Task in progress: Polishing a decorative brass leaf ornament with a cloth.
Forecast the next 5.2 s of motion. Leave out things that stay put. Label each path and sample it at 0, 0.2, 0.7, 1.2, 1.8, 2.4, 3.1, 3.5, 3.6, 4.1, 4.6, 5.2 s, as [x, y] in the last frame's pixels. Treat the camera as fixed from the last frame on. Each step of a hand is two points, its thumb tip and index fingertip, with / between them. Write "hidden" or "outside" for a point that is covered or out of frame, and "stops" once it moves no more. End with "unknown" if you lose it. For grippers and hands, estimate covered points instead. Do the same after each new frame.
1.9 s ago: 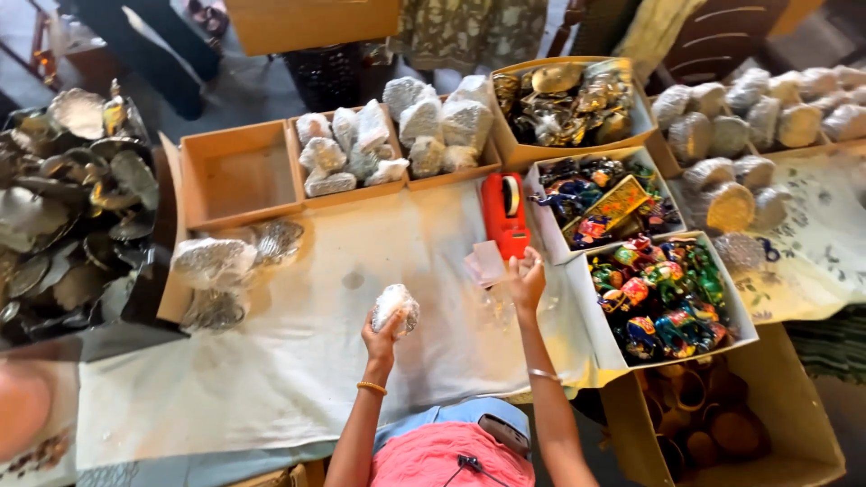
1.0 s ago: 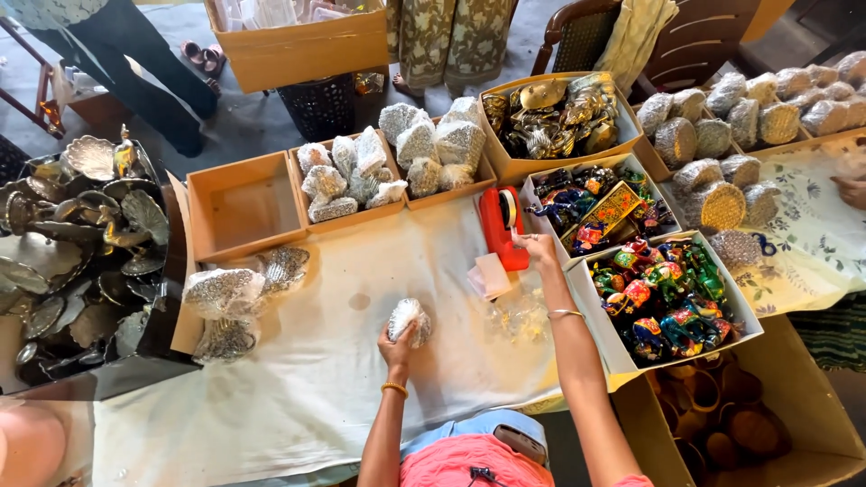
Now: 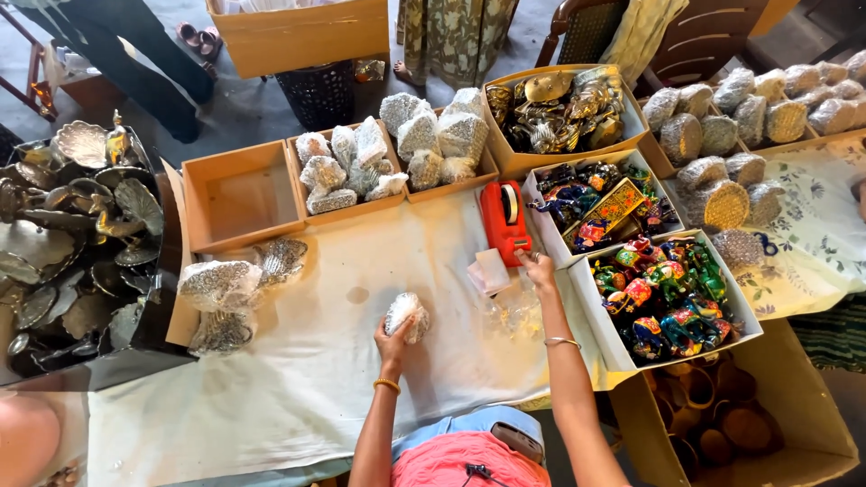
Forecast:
left hand: [411, 316]/[401, 310] [410, 317]/[400, 311] [408, 318]/[398, 309] [409, 325]/[398, 312] [410, 324]/[400, 308] [396, 318]/[393, 309] [369, 312]/[395, 306] [372, 315]/[388, 307] [368, 315]/[388, 307] [379, 314]/[381, 302] [392, 314]/[377, 300] [385, 324]/[375, 310]
right hand: [516, 248]/[516, 253] [517, 253]/[519, 257] [432, 306]/[429, 309] [407, 316]/[415, 324] [409, 318]/[427, 330] [414, 334]/[429, 328] [413, 319]/[402, 309] [418, 301]/[420, 296] [418, 305]/[417, 297] [436, 299]/[435, 282] [511, 223]/[525, 220] [512, 225]/[512, 230]

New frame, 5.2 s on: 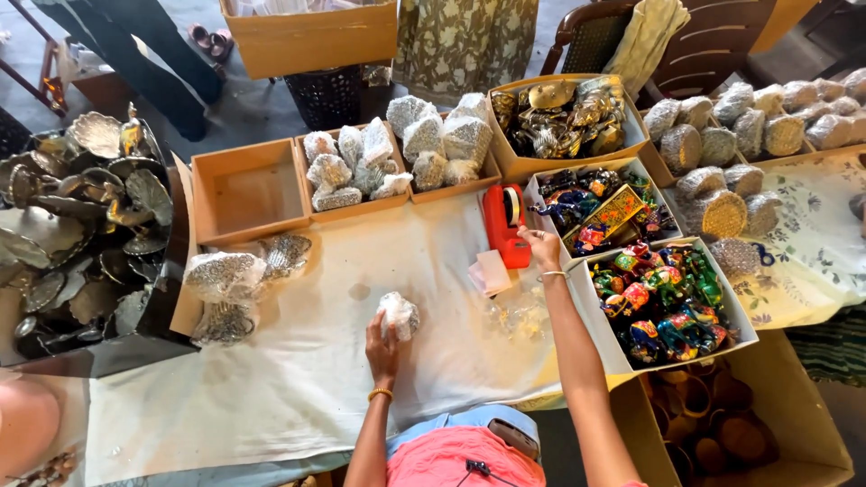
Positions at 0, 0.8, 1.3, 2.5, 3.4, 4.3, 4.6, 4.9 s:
right hand: [520, 227]/[519, 232] [518, 260]/[526, 259] [404, 303]/[407, 304] [423, 305]/[423, 304] [412, 311]/[410, 309] [399, 312]/[409, 294] [399, 313]/[410, 297] [406, 313]/[421, 303]

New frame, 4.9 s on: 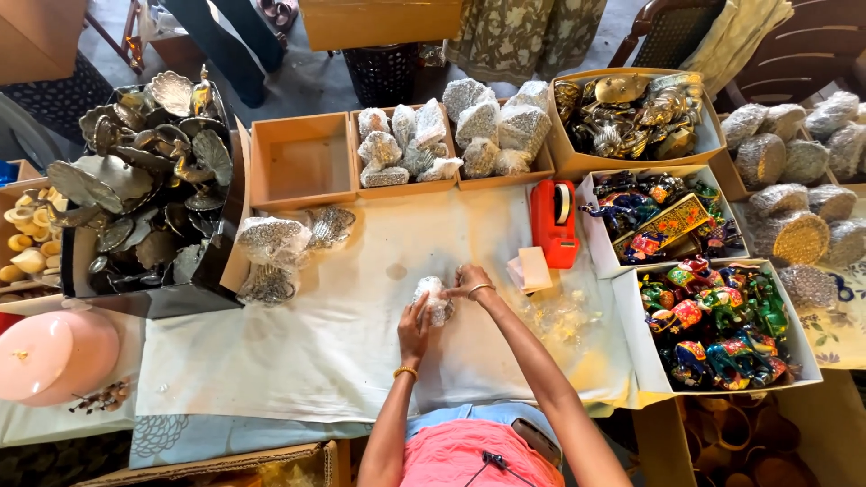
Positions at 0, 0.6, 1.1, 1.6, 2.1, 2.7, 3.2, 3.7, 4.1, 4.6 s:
bubble-wrapped ornament: [432, 300] [432, 302] [435, 293] [443, 290] [432, 303] [246, 312] [241, 300] stops
left hand: [429, 306]/[427, 289] [424, 306]/[422, 290] [434, 307]/[416, 283] [424, 303]/[422, 285] [430, 308]/[424, 303] [247, 320]/[241, 326] [238, 307]/[220, 318] [262, 310]/[247, 290] [265, 308]/[245, 287] [378, 294]/[350, 276]
right hand: [443, 296]/[459, 289] [455, 283]/[464, 286] [453, 286]/[463, 289] [463, 297]/[457, 289] [442, 315]/[445, 307] [435, 327]/[436, 325] [435, 327]/[436, 324] [436, 327]/[436, 323] [435, 326]/[436, 322] [437, 317]/[438, 315]

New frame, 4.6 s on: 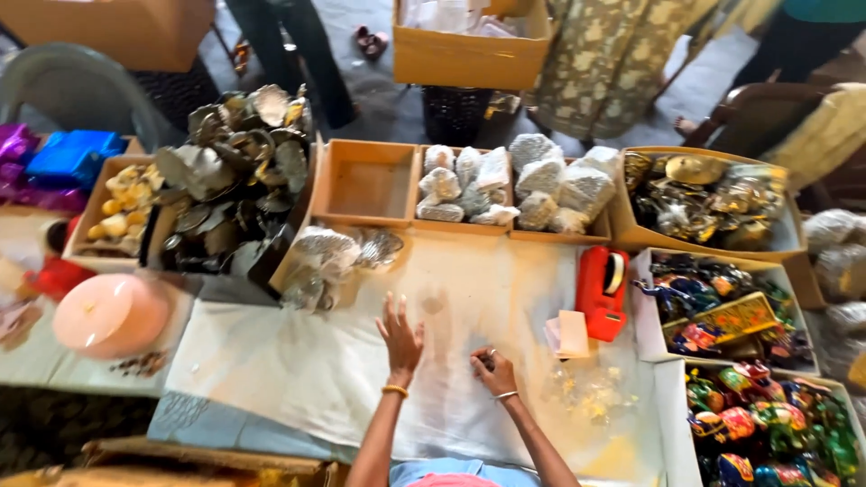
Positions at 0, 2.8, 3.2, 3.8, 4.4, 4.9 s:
brass leaf ornament: [694, 169] [722, 115] [715, 114] [432, 456] [428, 432] [422, 424]
pink folded cloth pads: [568, 334] [568, 334] [568, 334] [568, 334] [568, 334] [547, 395]
right hand: [472, 357]/[474, 356] [728, 189]/[731, 182] [750, 225]/[754, 225] [558, 433]/[557, 427] [469, 461]/[469, 453] [522, 423]/[538, 411]

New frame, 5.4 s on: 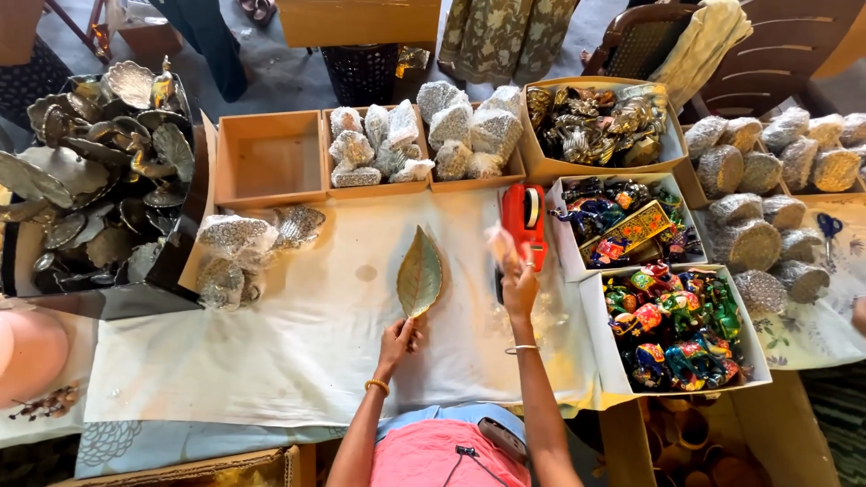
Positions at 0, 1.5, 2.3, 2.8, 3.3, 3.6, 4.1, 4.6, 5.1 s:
pink folded cloth pads: [503, 248] [442, 242] stops
small black polishing brush: [499, 285] [422, 255] [423, 287] [407, 266] [412, 249] [400, 289] [402, 250] [396, 271] [399, 297]
right hand: [501, 259]/[517, 247] [435, 262]/[427, 247] [420, 305]/[433, 279] [401, 280]/[421, 253] [405, 263]/[426, 238] [398, 303]/[418, 273] [394, 265]/[415, 239] [391, 292]/[406, 259] [397, 316]/[408, 282]

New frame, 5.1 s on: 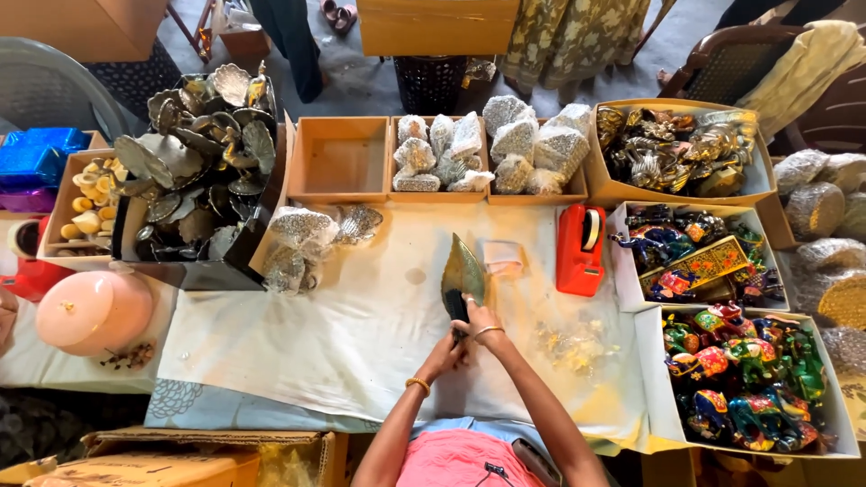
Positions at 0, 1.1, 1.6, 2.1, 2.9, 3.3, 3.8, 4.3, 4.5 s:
brass leaf ornament: [463, 277] [472, 273] [470, 280] [472, 275] [470, 279] [471, 277] [477, 293] [474, 301] [474, 301]
small black polishing brush: [456, 304] [452, 278] [476, 278] [462, 314] [457, 327] [487, 283] [469, 309] [458, 307] [448, 307]
left hand: [467, 338]/[466, 336] [472, 338]/[467, 338] [460, 334]/[464, 332] [422, 321]/[460, 322] [401, 323]/[446, 311] [456, 326]/[469, 329] [443, 319]/[444, 332] [420, 291]/[419, 296] [415, 295]/[414, 295]
right hand: [452, 324]/[466, 291] [450, 291]/[469, 254] [475, 297]/[486, 272] [471, 333]/[471, 303] [472, 351]/[462, 326] [487, 298]/[495, 273] [479, 322]/[479, 296] [472, 303]/[465, 295] [465, 304]/[450, 291]

